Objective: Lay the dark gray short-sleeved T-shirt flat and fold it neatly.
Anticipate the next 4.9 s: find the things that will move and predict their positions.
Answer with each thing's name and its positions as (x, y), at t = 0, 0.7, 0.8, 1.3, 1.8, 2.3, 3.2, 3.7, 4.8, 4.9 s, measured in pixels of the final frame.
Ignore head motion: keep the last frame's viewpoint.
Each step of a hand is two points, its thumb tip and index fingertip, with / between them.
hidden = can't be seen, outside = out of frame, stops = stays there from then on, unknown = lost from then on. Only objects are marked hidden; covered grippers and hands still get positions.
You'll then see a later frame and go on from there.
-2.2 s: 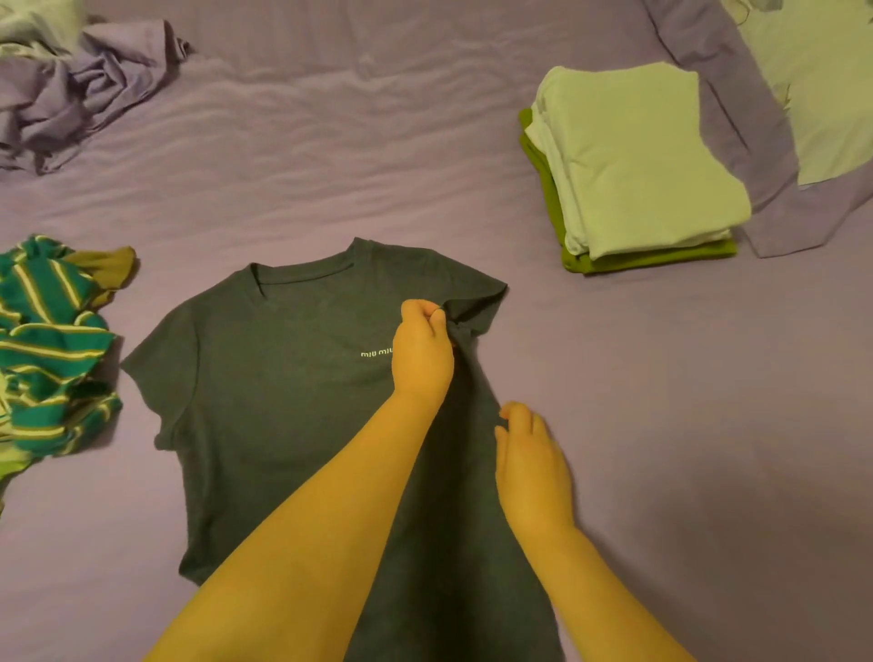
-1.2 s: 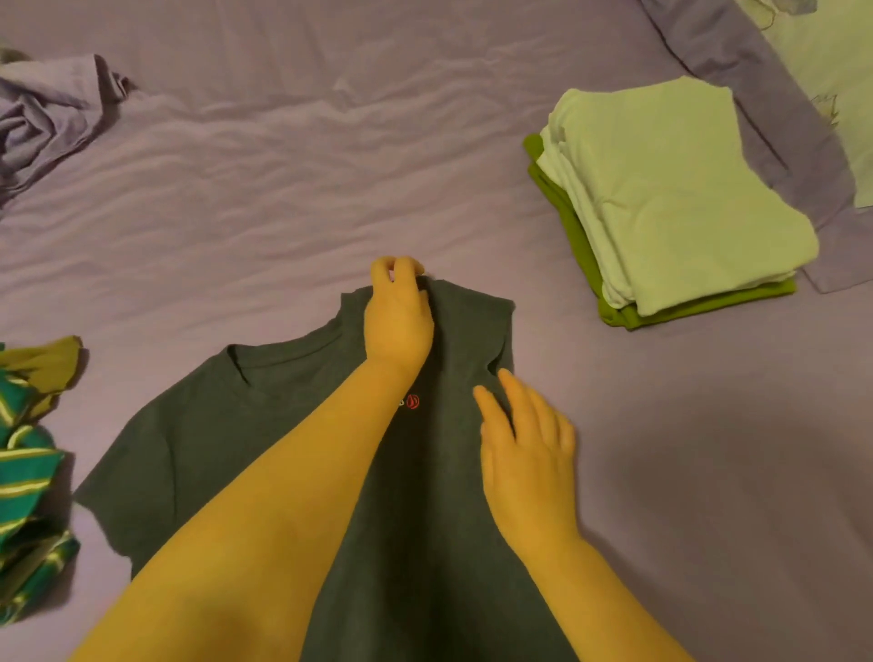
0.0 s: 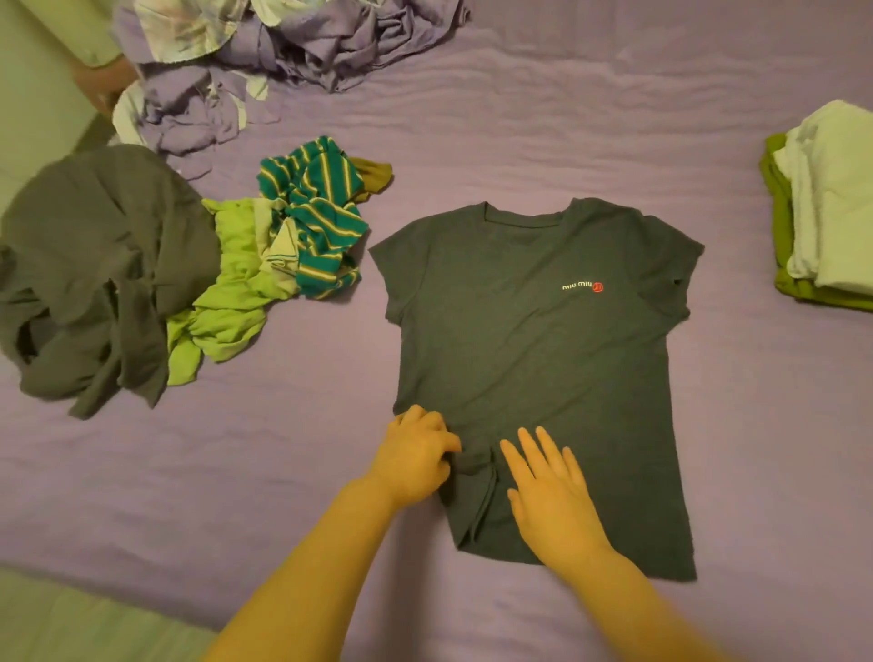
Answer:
dark gray T-shirt: (539, 382) (531, 381) (530, 374) (529, 370) (528, 351) (519, 324) (535, 343) (535, 335) (531, 346) (531, 351)
left hand: (445, 451)/(461, 442) (398, 384)/(380, 358) (392, 354)/(375, 347) (401, 280)/(389, 281) (403, 251)/(368, 249) (395, 244)/(373, 220) (464, 279)/(447, 241) (614, 310)/(608, 271) (583, 314)/(562, 292) (582, 315)/(561, 293)
right hand: (516, 531)/(511, 464) (424, 503)/(429, 458) (424, 467)/(430, 427) (459, 372)/(476, 346) (445, 317)/(465, 300) (406, 274)/(432, 237) (477, 308)/(493, 285) (651, 253)/(644, 262) (593, 278)/(600, 269) (591, 281)/(601, 268)

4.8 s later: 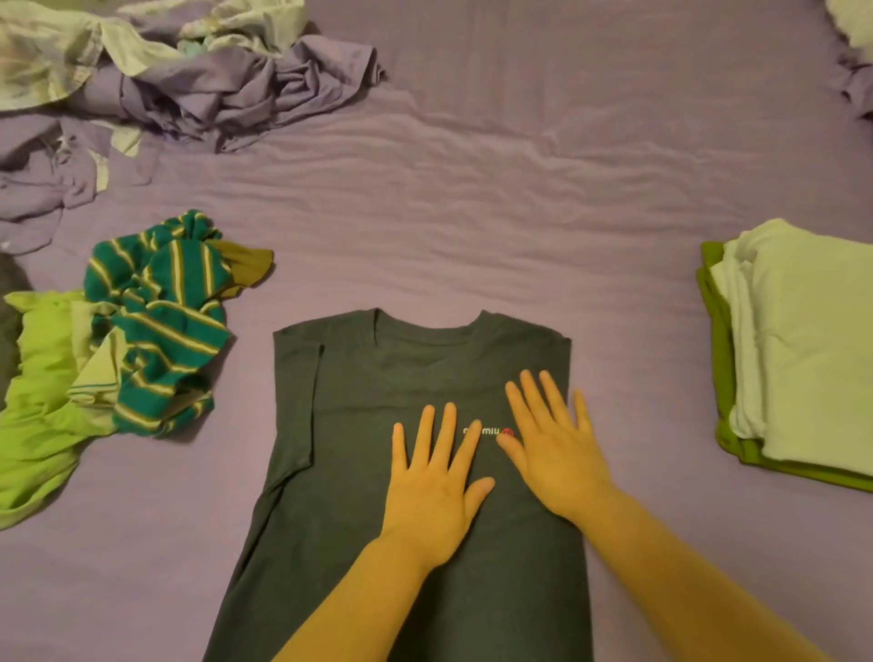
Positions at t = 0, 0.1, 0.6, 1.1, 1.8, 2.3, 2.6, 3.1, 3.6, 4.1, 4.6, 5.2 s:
dark gray T-shirt: (423, 512) (422, 517) (399, 570) (377, 602) (366, 607) (397, 514) (407, 456) (408, 419) (412, 414) (403, 410) (407, 410) (387, 420)
left hand: (488, 472)/(469, 429) (487, 472)/(468, 429) (418, 620)/(426, 549) outside outside (283, 474)/(295, 457) (309, 376)/(307, 374) (337, 336)/(327, 305) (324, 352)/(330, 325) (412, 382)/(412, 336) (311, 453)/(298, 415) (267, 424)/(259, 418)
right hand: (502, 421)/(517, 397) (501, 423)/(519, 395) (435, 611)/(459, 557) outside outside (483, 453)/(487, 452) (488, 379)/(491, 379) (486, 329)/(489, 306) (522, 334)/(521, 310) (453, 404)/(447, 371) (341, 508)/(354, 457) (333, 459)/(370, 443)

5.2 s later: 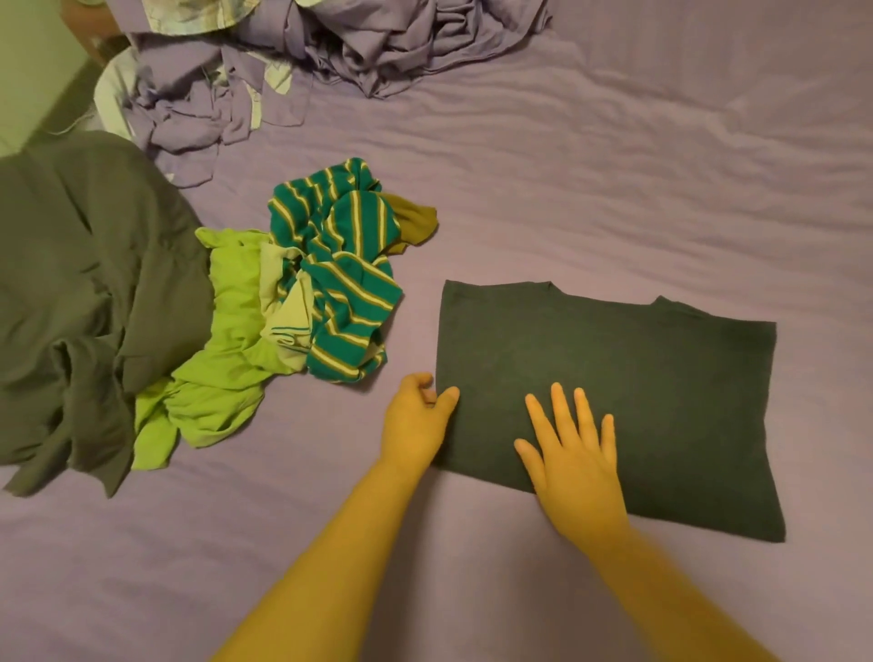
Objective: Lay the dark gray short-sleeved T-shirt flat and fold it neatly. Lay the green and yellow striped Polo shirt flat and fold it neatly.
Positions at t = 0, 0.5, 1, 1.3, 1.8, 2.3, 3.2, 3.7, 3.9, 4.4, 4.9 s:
dark gray T-shirt: (607, 403) (626, 405) (657, 412) (670, 421) (668, 420) outside outside outside outside stops
left hand: (453, 387)/(435, 378) (503, 286)/(542, 313) (678, 290)/(697, 327) (642, 368)/(624, 340) (644, 371)/(640, 383) outside outside outside outside outside outside
right hand: (521, 429)/(535, 415) (513, 337)/(541, 292) (707, 371)/(736, 308) (758, 407)/(795, 357) (729, 389)/(733, 383) outside outside outside outside outside outside

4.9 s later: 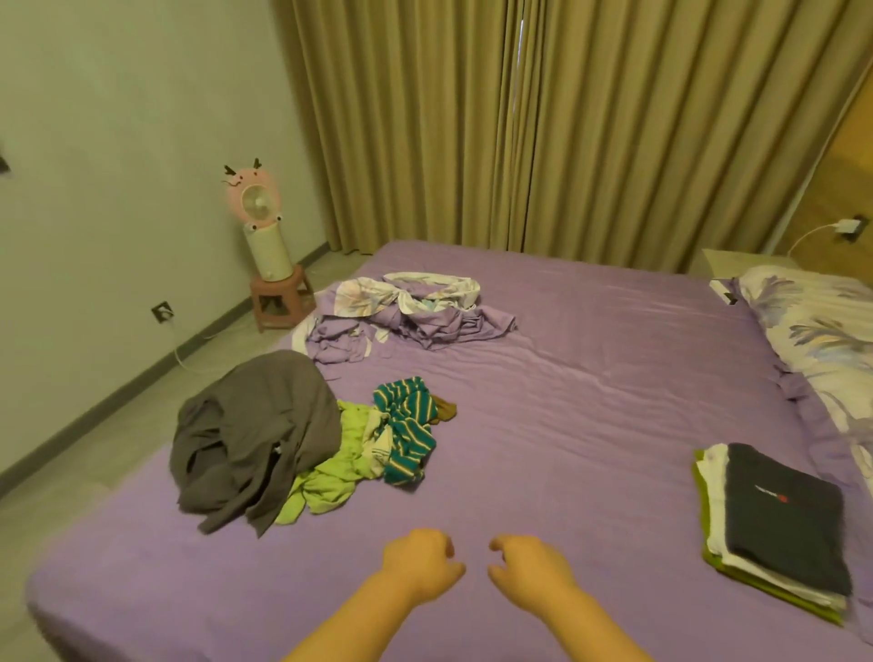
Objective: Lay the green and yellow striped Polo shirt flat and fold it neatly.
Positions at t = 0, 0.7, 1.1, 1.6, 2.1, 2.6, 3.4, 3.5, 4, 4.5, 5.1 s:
green and yellow striped polo shirt: (406, 427) (406, 427) (406, 427) (406, 427) (406, 433) (405, 409) (413, 417) (420, 435) (377, 448) (401, 537) (435, 447)
left hand: (463, 559)/(449, 546) (242, 614)/(251, 599) (281, 561)/(284, 553) (330, 461)/(334, 461) (378, 440)/(376, 438) (374, 373)/(376, 379) (325, 277)/(304, 301) (328, 275)/(304, 302) (313, 311)/(279, 335) (354, 424)/(344, 439) (450, 280)/(449, 296)
right hand: (492, 557)/(488, 531) (287, 628)/(301, 593) (336, 572)/(341, 550) (388, 475)/(395, 470) (395, 455)/(410, 444) (422, 399)/(427, 387) (399, 280)/(409, 272) (380, 303)/(384, 296) (348, 336)/(348, 342) (328, 436)/(336, 432) (514, 488)/(520, 451)

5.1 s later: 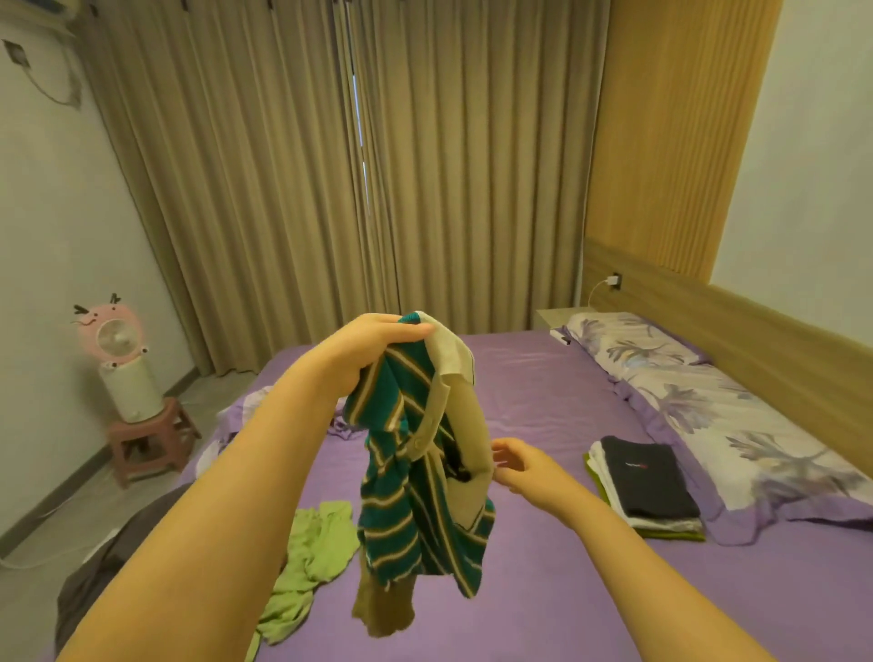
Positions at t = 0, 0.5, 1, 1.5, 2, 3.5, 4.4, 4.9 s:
green and yellow striped polo shirt: (420, 471) (509, 459) (527, 488) (520, 496) (532, 557) (493, 579) (494, 588) (493, 579)
left hand: (433, 330)/(429, 341) (447, 335)/(447, 339) (459, 382)/(461, 378) (462, 409)/(451, 420) (463, 440)/(463, 450) (451, 506)/(446, 491) (481, 532)/(476, 531) (478, 529)/(481, 531)
right hand: (488, 468)/(482, 446) (560, 368)/(558, 387) (578, 389)/(559, 386) (585, 388)/(585, 407) (563, 440)/(567, 455) (496, 519)/(495, 513) (500, 567)/(491, 540) (490, 537)/(483, 513)

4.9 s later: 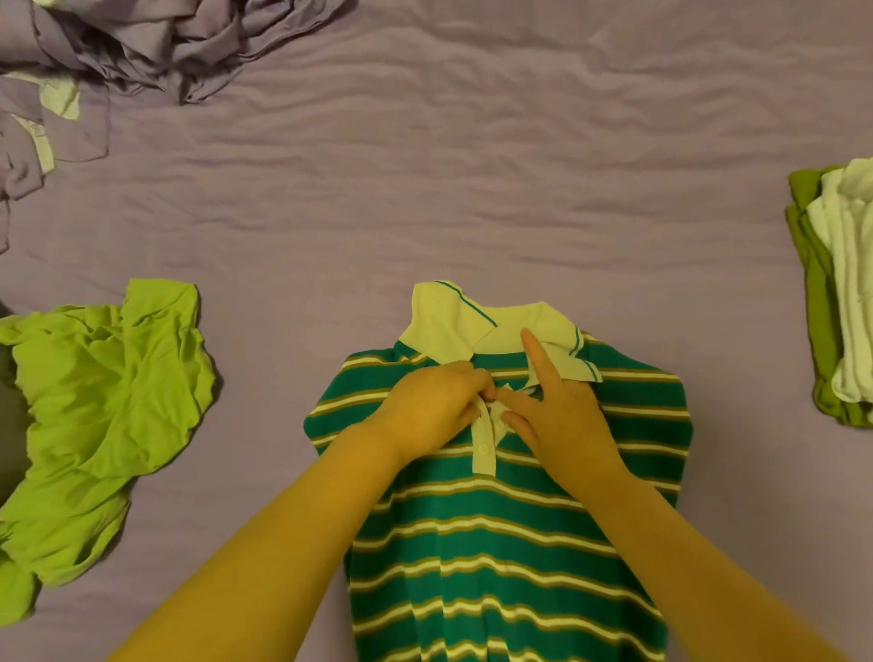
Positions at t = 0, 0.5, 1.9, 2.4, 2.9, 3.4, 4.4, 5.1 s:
green and yellow striped polo shirt: (502, 505) (499, 513) (500, 506) (503, 504) (497, 492) (496, 495) (489, 482) (497, 490)
left hand: (483, 397)/(489, 391) (485, 408)/(493, 411) (495, 406)/(491, 406) (452, 399)/(458, 386) (401, 343)/(388, 333) (364, 372)/(360, 314) (378, 309)/(374, 297) (427, 337)/(439, 322)
right hand: (509, 408)/(502, 351) (498, 451)/(503, 426) (503, 407)/(502, 405) (498, 431)/(495, 399) (463, 308)/(473, 276) (436, 317)/(436, 295) (477, 288)/(470, 298) (530, 340)/(505, 340)

